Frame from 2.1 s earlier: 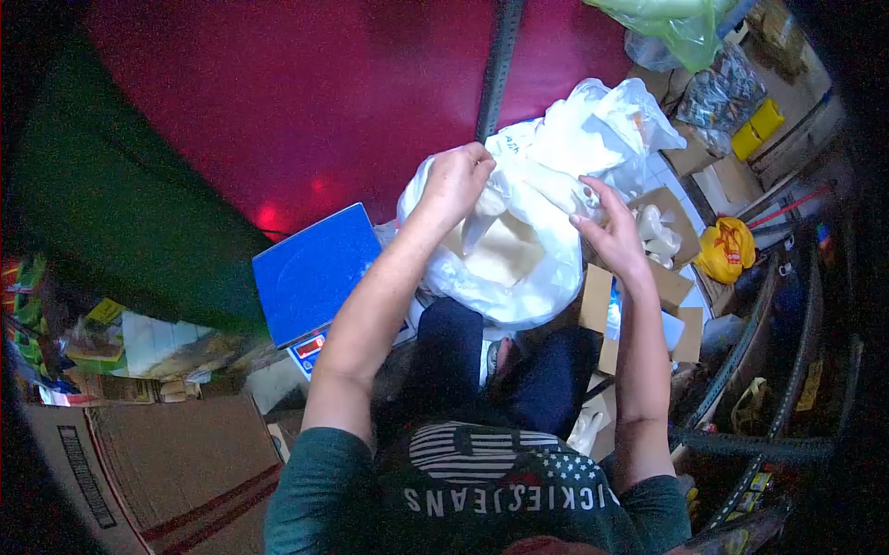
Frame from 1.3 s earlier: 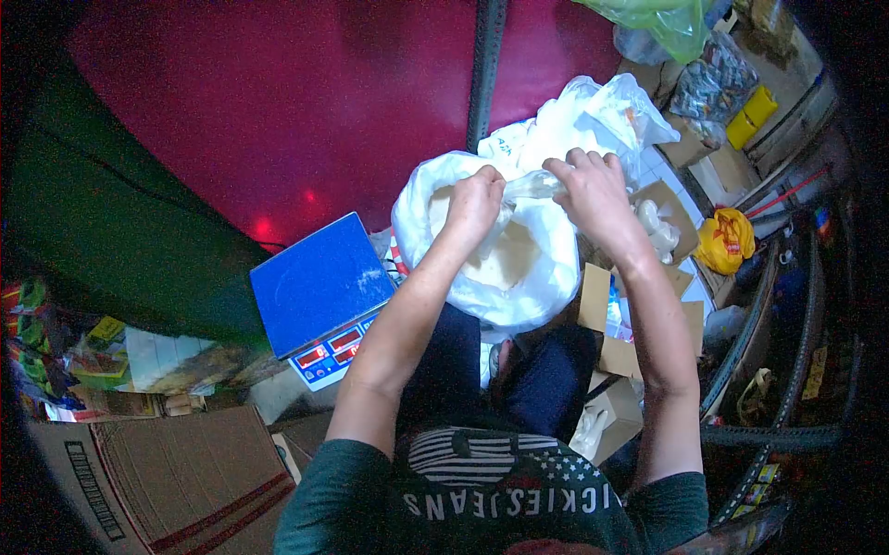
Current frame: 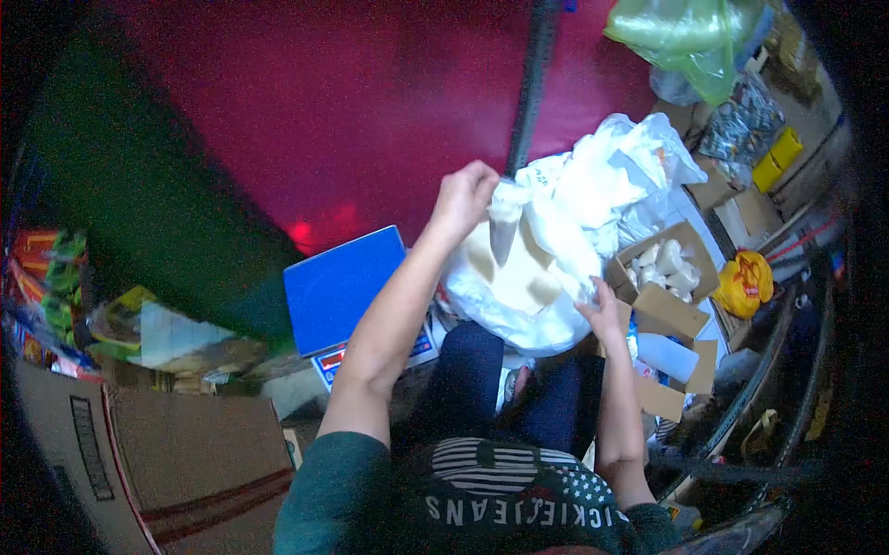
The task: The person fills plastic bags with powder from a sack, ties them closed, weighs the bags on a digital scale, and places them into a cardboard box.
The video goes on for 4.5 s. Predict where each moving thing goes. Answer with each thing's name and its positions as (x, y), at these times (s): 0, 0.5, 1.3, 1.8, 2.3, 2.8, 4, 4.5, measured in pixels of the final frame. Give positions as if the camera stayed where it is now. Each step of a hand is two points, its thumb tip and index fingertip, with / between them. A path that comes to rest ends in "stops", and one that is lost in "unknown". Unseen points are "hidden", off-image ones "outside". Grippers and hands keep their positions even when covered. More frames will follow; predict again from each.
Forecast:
narrow plastic bag filled with white powder: (503, 225) (307, 251) (336, 297) (345, 296) (345, 296) (345, 296) (333, 296) (336, 292)
clear cut-bottle scoop with yellow cap: (569, 277) (546, 304) (542, 304) (542, 304) (542, 304) (542, 304) (546, 292) (551, 284)
left hand: (496, 181)/(494, 181) (308, 218)/(307, 214) (385, 276)/(381, 271) (492, 387)/(496, 357) (490, 387)/(495, 355) (494, 372)/(496, 346) (381, 279)/(374, 275) (358, 266)/(361, 267)
right hand: (576, 305)/(593, 276) (548, 321)/(567, 283) (598, 343)/(615, 326) (599, 343)/(617, 325) (599, 342)/(617, 325) (600, 332)/(614, 316) (545, 303)/(555, 282) (552, 295)/(563, 269)

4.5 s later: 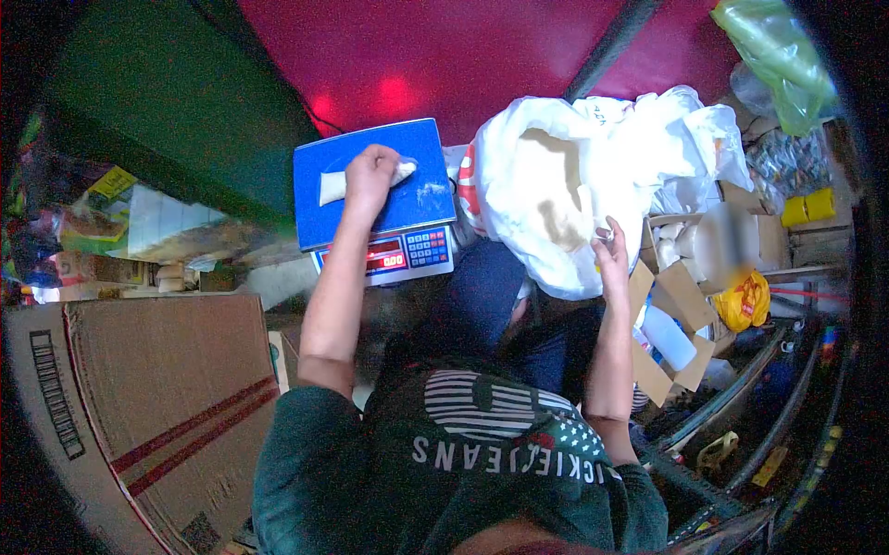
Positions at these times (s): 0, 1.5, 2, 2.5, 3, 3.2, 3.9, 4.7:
narrow plastic bag filled with white powder: (356, 182) (586, 198) (583, 195) (549, 156) (360, 137) (351, 158) (363, 182) (361, 177)
clear cut-bottle scoop with yellow cap: (594, 229) (638, 178) (621, 194) (598, 218) (585, 238) stops
left hand: (391, 156)/(394, 157) (597, 168)/(598, 171) (601, 157)/(596, 160) (555, 125)/(554, 129) (375, 85)/(373, 84) (355, 134)/(355, 131) (484, 299)/(481, 270) (423, 194)/(417, 181)
right hand: (593, 242)/(609, 217) (660, 203)/(659, 169) (627, 217)/(642, 187) (601, 238)/(631, 207) (626, 284)/(658, 264) (610, 307)/(636, 291) stops

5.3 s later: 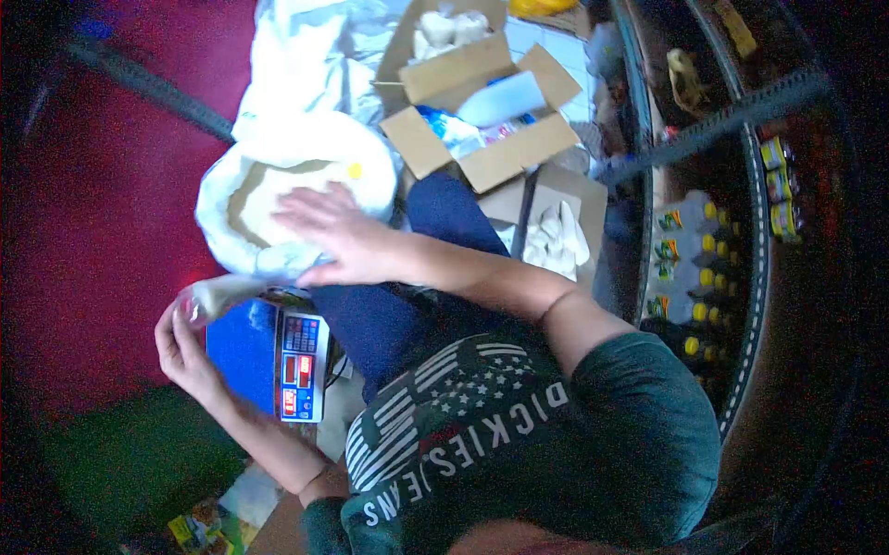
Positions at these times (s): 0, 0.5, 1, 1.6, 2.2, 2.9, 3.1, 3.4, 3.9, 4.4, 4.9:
narrow plastic bag filled with white powder: (222, 294) (540, 195) (553, 193) (552, 219) hidden hidden hidden hidden hidden hidden hidden
left hand: (177, 314)/(175, 301) (514, 198)/(511, 177) (387, 296)/(382, 280) (413, 264)/(408, 253) (391, 286)/(384, 275) (337, 277)/(316, 254) (264, 347)/(274, 220) outside outside outside unknown
right hand: (306, 284)/(276, 217) (563, 190)/(561, 185) (564, 191)/(566, 194) (547, 229)/(547, 230) (480, 136)/(478, 144) (398, 201)/(399, 155) (407, 197)/(408, 150) (408, 192)/(409, 148) (408, 188)/(413, 145) stops

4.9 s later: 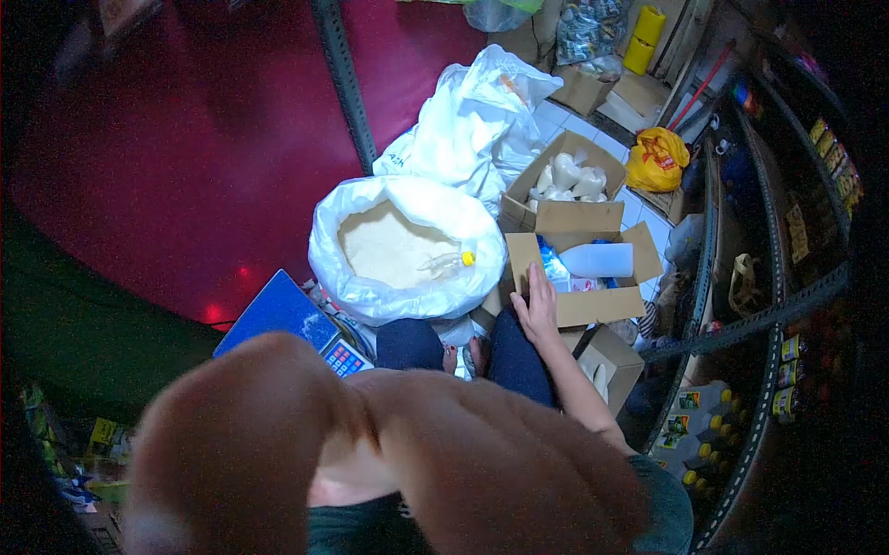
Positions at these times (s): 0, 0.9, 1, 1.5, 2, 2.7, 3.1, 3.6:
left hand: outside (407, 329)/(393, 330) (408, 323)/(398, 325) (393, 317)/(402, 317) (393, 322)/(397, 322) (391, 322)/(391, 312) (413, 353)/(399, 332) (366, 262)/(411, 247)
right hand: (514, 297)/(535, 265) (511, 293)/(526, 263) (517, 295)/(533, 265) (515, 293)/(531, 263) (516, 292)/(531, 263) (517, 291)/(533, 263) (517, 291)/(533, 264) (399, 335)/(394, 293)

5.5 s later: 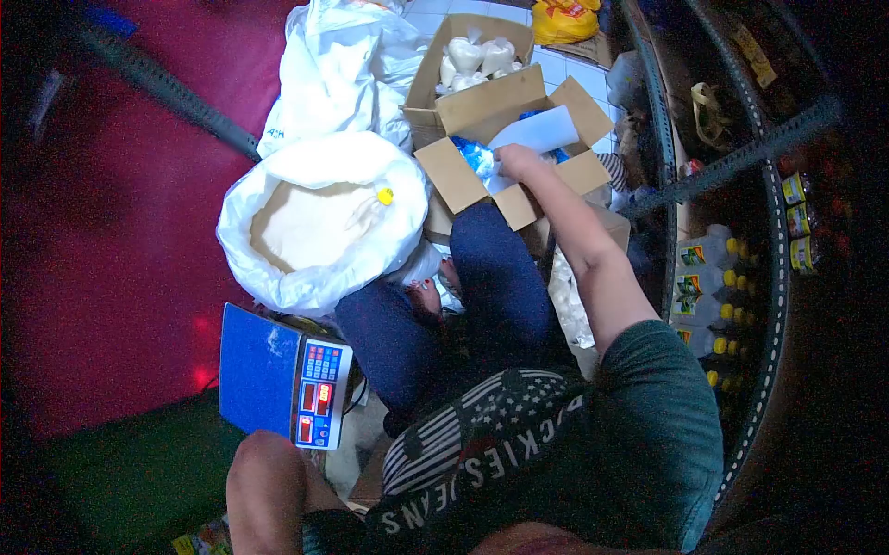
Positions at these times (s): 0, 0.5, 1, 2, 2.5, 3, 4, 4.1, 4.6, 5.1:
clear empty plastic bag: hidden hidden hidden (347, 197) (341, 206) (332, 213) (357, 300) stops

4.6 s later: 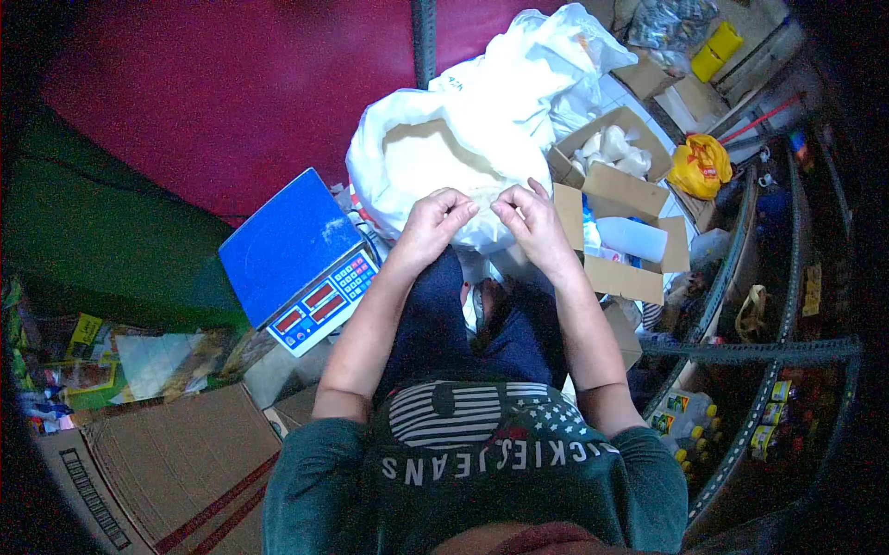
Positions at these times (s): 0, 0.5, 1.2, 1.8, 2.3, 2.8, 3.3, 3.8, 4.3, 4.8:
clear cut-bottle scoop with yellow cap: (488, 196) (488, 196) (488, 196) (488, 196) (489, 199) (483, 188) (462, 184) (424, 193) (439, 170) (475, 125)
clear empty plastic bag: (483, 243) (481, 244) (475, 253) (493, 263) (482, 317) (472, 281) (466, 277) (467, 283) (446, 243) (433, 147)
left hand: (473, 208)/(467, 215) (471, 214)/(467, 215) (464, 218)/(451, 217) (472, 260)/(476, 256) (471, 306)/(483, 308) (459, 264)/(467, 258) (460, 262)/(465, 254) (461, 263)/(468, 255) (431, 216)/(441, 208) (416, 125)/(424, 115)
right hand: (496, 208)/(500, 209) (495, 207)/(499, 201) (486, 222)/(492, 226) (505, 246)/(514, 250) (498, 199)/(501, 186) (491, 189)/(492, 172) (464, 185)/(461, 165) (425, 195)/(421, 177) (451, 179)/(449, 147) (493, 140)/(495, 106)

